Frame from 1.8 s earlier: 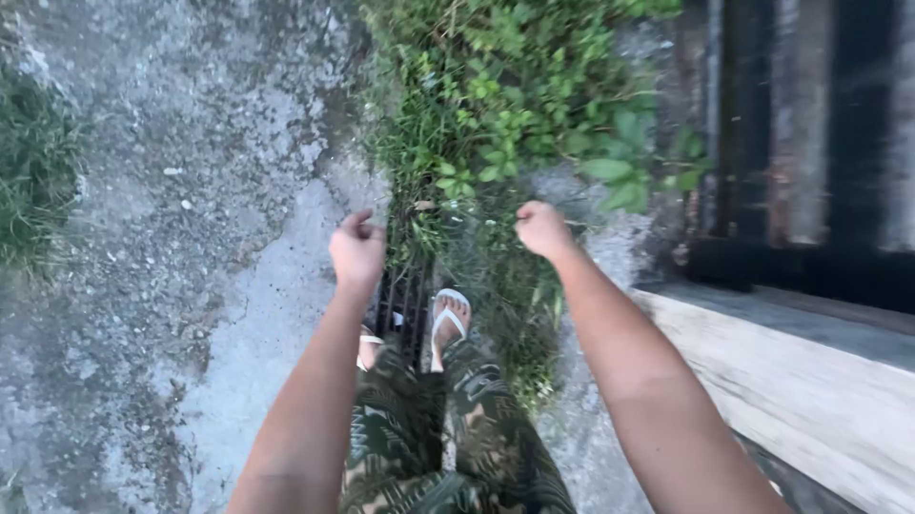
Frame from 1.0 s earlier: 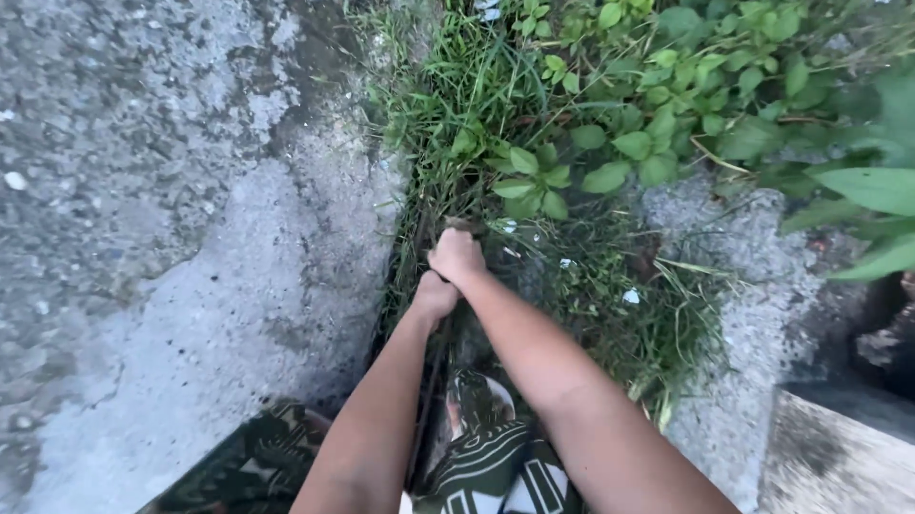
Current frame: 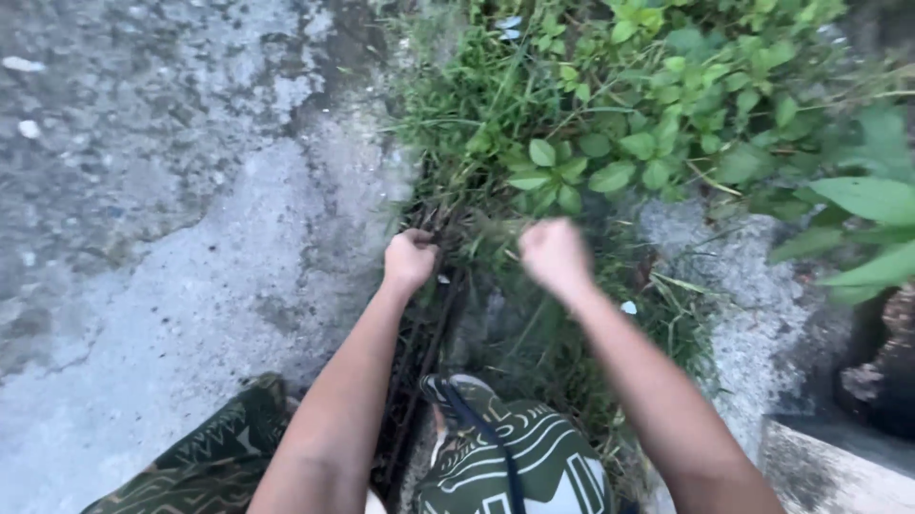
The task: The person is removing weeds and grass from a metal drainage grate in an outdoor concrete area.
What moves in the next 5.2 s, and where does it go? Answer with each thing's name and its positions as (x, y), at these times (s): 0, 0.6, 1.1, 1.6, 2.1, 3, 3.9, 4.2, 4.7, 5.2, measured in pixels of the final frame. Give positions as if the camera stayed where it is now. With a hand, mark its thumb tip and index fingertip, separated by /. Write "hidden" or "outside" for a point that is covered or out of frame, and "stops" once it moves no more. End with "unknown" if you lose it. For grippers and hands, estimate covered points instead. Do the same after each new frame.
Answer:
broad-leaved weed clump: (549, 174) (549, 174) (549, 174) (549, 174) (537, 173) (620, 180) hidden hidden hidden hidden
handful of grass and leaves: hidden hidden hidden hidden hidden hidden (517, 174) (508, 184) (522, 195) (693, 114)
left hand: (430, 247)/(426, 236) (387, 225)/(379, 210) (402, 226)/(393, 214) (407, 223)/(398, 212) (418, 210)/(410, 199) (443, 198)/(434, 187) (406, 195)/(397, 185) (409, 205)/(400, 193) (409, 208)/(401, 196) (444, 193)/(437, 183)
right hand: (531, 233)/(534, 248) (500, 225)/(510, 188) (496, 212)/(499, 199) (476, 213)/(468, 201) (489, 224)/(484, 215) (655, 172)/(655, 205) (489, 220)/(492, 215) (482, 217)/(485, 214) (475, 240)/(484, 249) (746, 93)/(758, 108)

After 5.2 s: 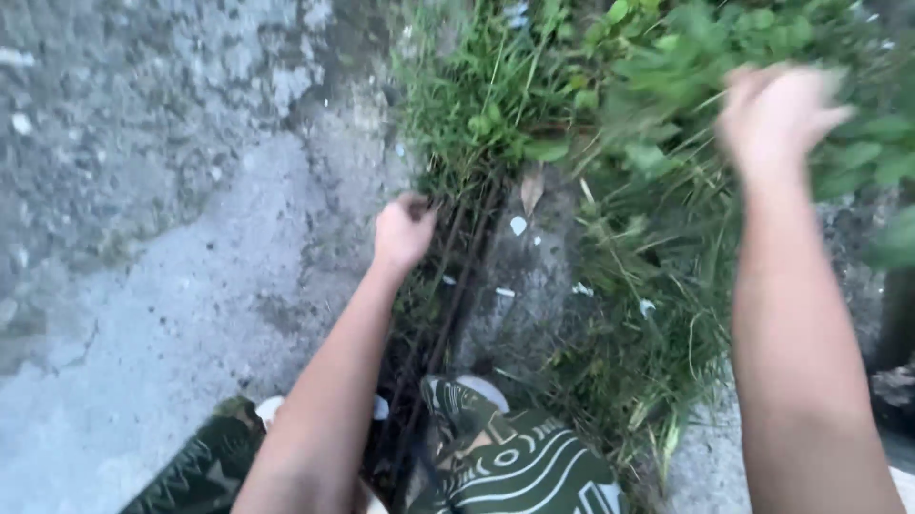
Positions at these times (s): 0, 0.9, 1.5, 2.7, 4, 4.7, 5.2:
bunch of long grass stalks: hidden hidden hidden (616, 178) (577, 233) (782, 34) (745, 156)
left hand: (427, 211)/(420, 201) (460, 223)/(451, 209) (471, 232)/(469, 229) (464, 260)/(458, 251) (459, 236)/(453, 229) (461, 238)/(456, 231) (467, 246)/(458, 235)
right hand: (739, 79)/(756, 94) (498, 198)/(509, 165) (533, 225)/(534, 236) (499, 226)/(505, 202) (491, 224)/(489, 239) outside/(714, 11) (789, 125)/(796, 111)

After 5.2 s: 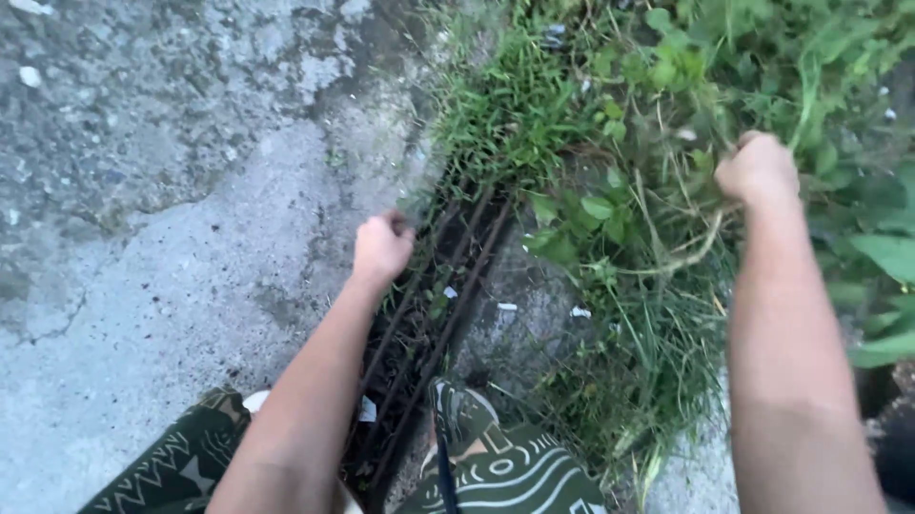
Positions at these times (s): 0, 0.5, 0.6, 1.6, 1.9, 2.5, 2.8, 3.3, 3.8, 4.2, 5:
bunch of long grass stalks: (686, 186) (627, 233) (627, 233) hidden hidden hidden hidden hidden hidden hidden hidden
small clump of weeds and debris: hidden hidden (436, 255) (455, 232) (492, 131) hidden hidden hidden hidden hidden hidden
left hand: (408, 232)/(402, 220) (397, 210)/(393, 197) (412, 227)/(404, 219) (442, 242)/(440, 228) (436, 228)/(435, 204) (430, 254)/(425, 241) (411, 300)/(412, 283) (413, 256)/(408, 245) (396, 261)/(392, 260) (413, 208)/(408, 223) (352, 254)/(344, 234)
right hand: (726, 163)/(735, 150) (449, 256)/(493, 208) (422, 280)/(466, 225) (464, 231)/(467, 231) (500, 108)/(503, 120) (457, 273)/(461, 267) (442, 297)/(451, 292) (437, 274)/(443, 260) (430, 270)/(432, 266) (464, 175)/(456, 182) (393, 319)/(397, 292)

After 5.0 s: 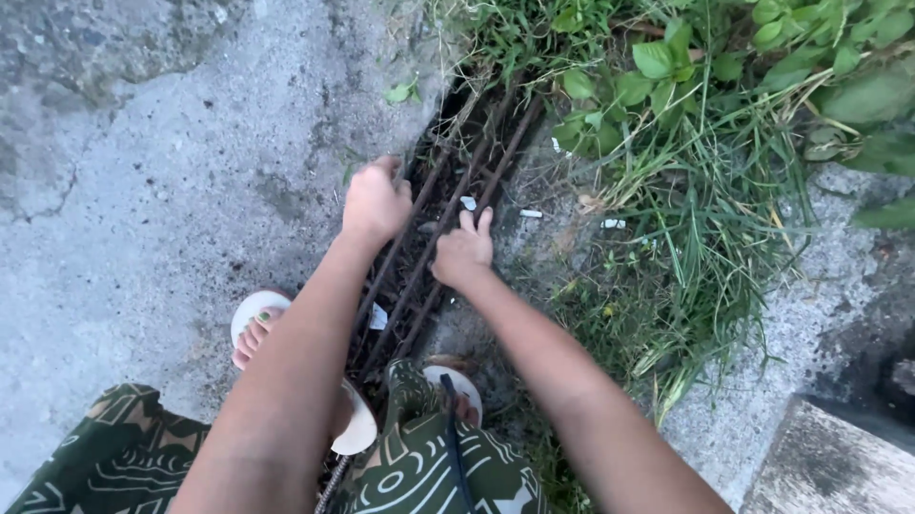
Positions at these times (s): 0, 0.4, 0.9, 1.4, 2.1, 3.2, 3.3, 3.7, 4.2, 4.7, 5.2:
green grass clump: hidden hidden hidden hidden hidden (558, 216) (558, 216) (584, 216) (611, 254) hidden hidden
large bunch of leafy weeds: hidden hidden hidden hidden hidden hidden hidden hidden hidden (715, 275) (656, 312)
left hand: (403, 186)/(397, 165) (404, 185)/(401, 170) (395, 183)/(393, 169) (412, 190)/(409, 177) (450, 206)/(448, 191) (480, 189)/(481, 172) (472, 202)/(469, 187) (461, 217)/(456, 199) (475, 209)/(472, 191) (502, 226)/(498, 203) (457, 263)/(453, 240)
right hand: (436, 264)/(443, 238) (428, 274)/(433, 256) (453, 255)/(468, 251) (471, 232)/(467, 229) (508, 237)/(499, 197) (492, 276)/(484, 270) (473, 283)/(449, 258) (511, 230)/(545, 195) (658, 279)/(670, 292) (558, 272)/(565, 219) (533, 292)/(532, 270)

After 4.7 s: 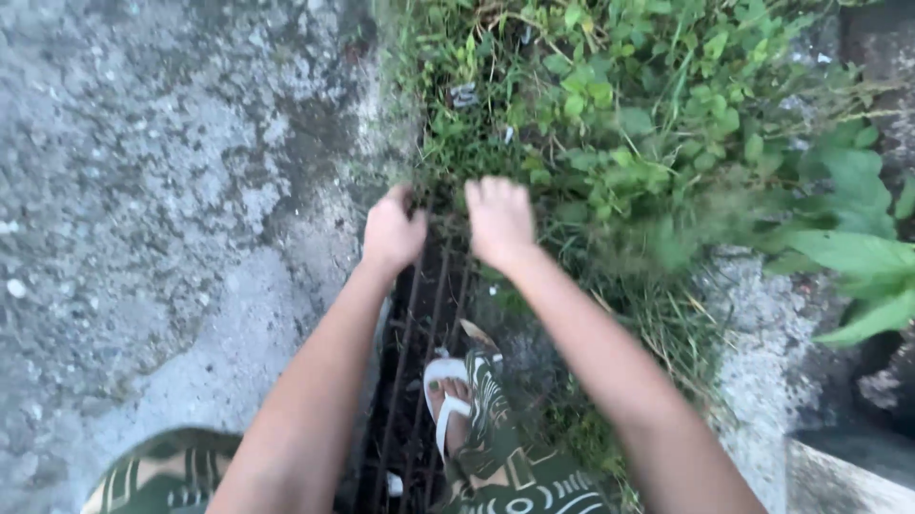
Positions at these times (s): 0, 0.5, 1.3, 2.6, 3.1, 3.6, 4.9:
large bunch of leafy weeds: (615, 186) (587, 237) (575, 232) (518, 196) (512, 199) (621, 182) (718, 287)
left hand: (420, 209)/(410, 188) (393, 257)/(382, 238) (406, 267)/(402, 252) (503, 292)/(475, 305) (520, 306)/(508, 307) (628, 324)/(626, 311) (226, 202)/(217, 194)
right hand: (486, 231)/(474, 182) (476, 259)/(469, 240) (472, 304)/(491, 314) (473, 379)/(463, 366) (504, 406)/(467, 384) (621, 239)/(631, 226) (449, 213)/(458, 193)

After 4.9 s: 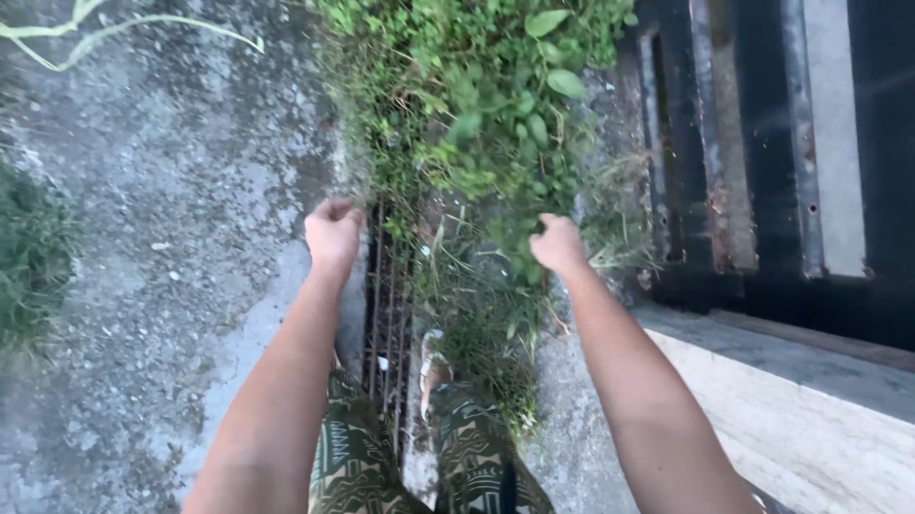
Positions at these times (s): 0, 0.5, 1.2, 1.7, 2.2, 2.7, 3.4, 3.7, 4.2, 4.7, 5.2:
tangle of weed stems: hidden hidden hidden (623, 185) (630, 210) (668, 224) (712, 160) (718, 152) (714, 154) (708, 121) (666, 190)
left hand: (356, 213)/(348, 202) (358, 210)/(358, 205) (405, 227)/(400, 190) (438, 237)/(437, 202) (450, 218)/(450, 183) (453, 191)/(448, 160) (440, 185)/(435, 152) (434, 178)/(428, 144) (482, 184)/(480, 153) (491, 189)/(488, 161) (459, 222)/(453, 199)
right hand: (533, 238)/(543, 218) (440, 213)/(441, 191) (498, 234)/(501, 219) (534, 183)/(540, 148) (565, 197)/(569, 194) (621, 249)/(619, 237) (659, 143)/(668, 138) (657, 140)/(667, 140) (644, 145)/(649, 145) (652, 105)/(642, 120) (588, 193)/(632, 185)

